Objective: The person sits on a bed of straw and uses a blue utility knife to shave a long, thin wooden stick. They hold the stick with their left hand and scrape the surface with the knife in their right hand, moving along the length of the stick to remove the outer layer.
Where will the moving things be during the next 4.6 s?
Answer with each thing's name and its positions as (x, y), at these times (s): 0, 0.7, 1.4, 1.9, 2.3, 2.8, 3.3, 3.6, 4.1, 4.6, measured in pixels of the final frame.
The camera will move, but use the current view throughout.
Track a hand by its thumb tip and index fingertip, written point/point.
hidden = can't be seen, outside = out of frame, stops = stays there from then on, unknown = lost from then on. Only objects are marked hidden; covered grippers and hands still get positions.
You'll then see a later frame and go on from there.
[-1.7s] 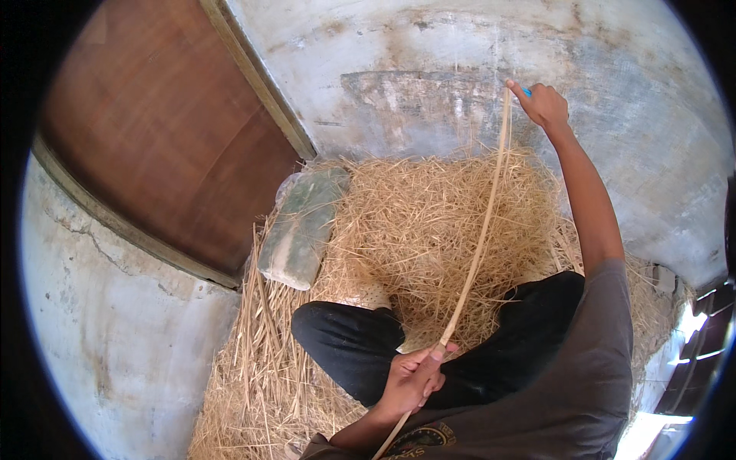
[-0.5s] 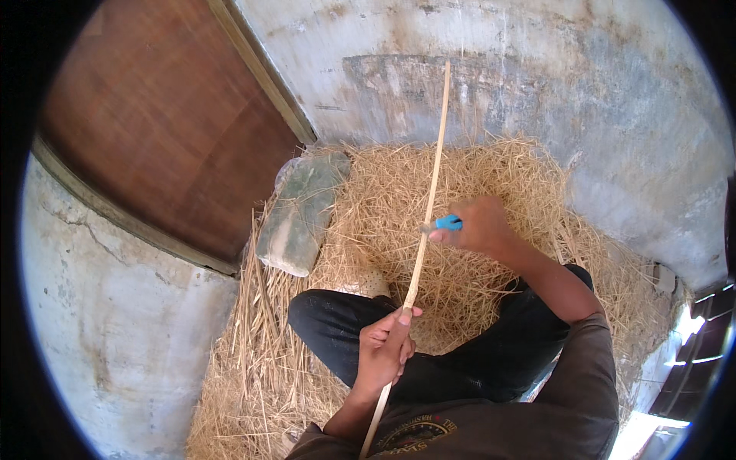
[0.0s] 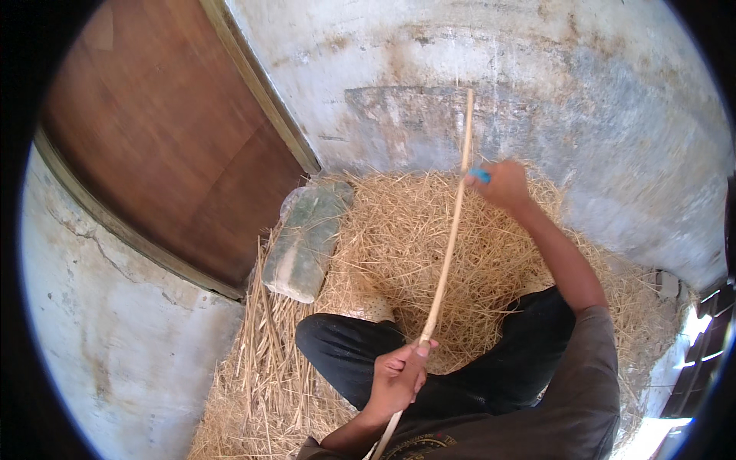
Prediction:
long thin wooden stick: (444, 276) (420, 263) (430, 279) (446, 287) (454, 287) (520, 321) (428, 285) (415, 285) (423, 289) (423, 296)
blue utility knife: (478, 175) (473, 225) (457, 220) (478, 210) (492, 185) (470, 238) (437, 302) (424, 297) (451, 239) (435, 300)
left hand: (423, 347)/(437, 344) (408, 330)/(418, 324) (414, 335)/(428, 333) (427, 349)/(441, 349) (430, 361)/(441, 355) (462, 393)/(472, 388) (419, 348)/(422, 330) (409, 355)/(413, 339) (413, 359)/(412, 349) (411, 356)/(412, 354)
right hand: (463, 179)/(486, 185) (466, 225)/(475, 225) (436, 242)/(462, 239) (457, 222)/(481, 231) (472, 188)/(496, 204) (561, 161)/(566, 183) (434, 300)/(467, 288) (420, 297)/(455, 282) (431, 268)/(463, 260) (427, 303)/(458, 288)

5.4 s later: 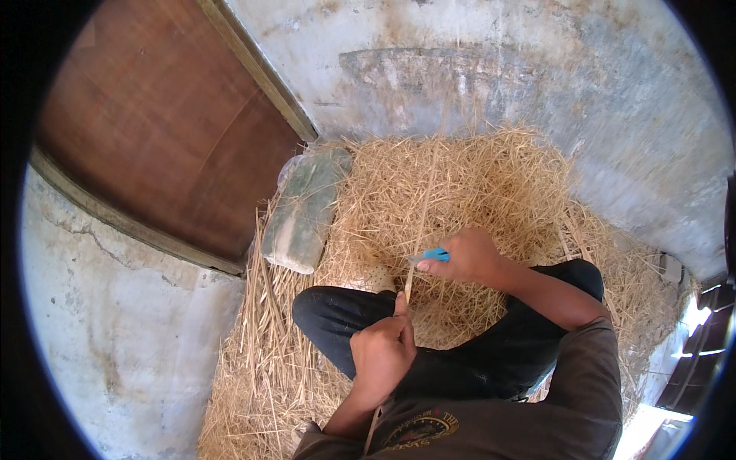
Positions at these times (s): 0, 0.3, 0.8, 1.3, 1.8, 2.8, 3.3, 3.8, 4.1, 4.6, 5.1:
long thin wooden stick: (413, 262) (418, 264) (419, 262) (419, 267) (423, 263) (415, 252) (415, 250) (418, 250) (431, 266) (507, 272) (424, 235)
blue utility knife: (432, 255) (437, 242) (443, 233) (454, 213) (447, 217) (428, 257) (428, 248) (440, 198) (466, 108) (454, 179) (434, 267)
left hand: (406, 317)/(407, 326) (408, 322)/(408, 331) (409, 319)/(408, 332) (409, 330)/(409, 341) (409, 343)/(408, 355) (410, 324)/(409, 306) (407, 330)/(408, 326) (409, 340)/(409, 328) (416, 353)/(414, 334) (428, 382)/(435, 367) (411, 319)/(414, 299)
right hand: (420, 273)/(455, 263) (416, 281)/(452, 268) (422, 264)/(454, 250) (434, 239)/(465, 231) (440, 201)/(476, 196) (418, 272)/(454, 250) (420, 240)/(453, 232) (428, 211)/(469, 198) (446, 114)/(487, 125) (549, 50)/(564, 79) (429, 270)/(461, 250)

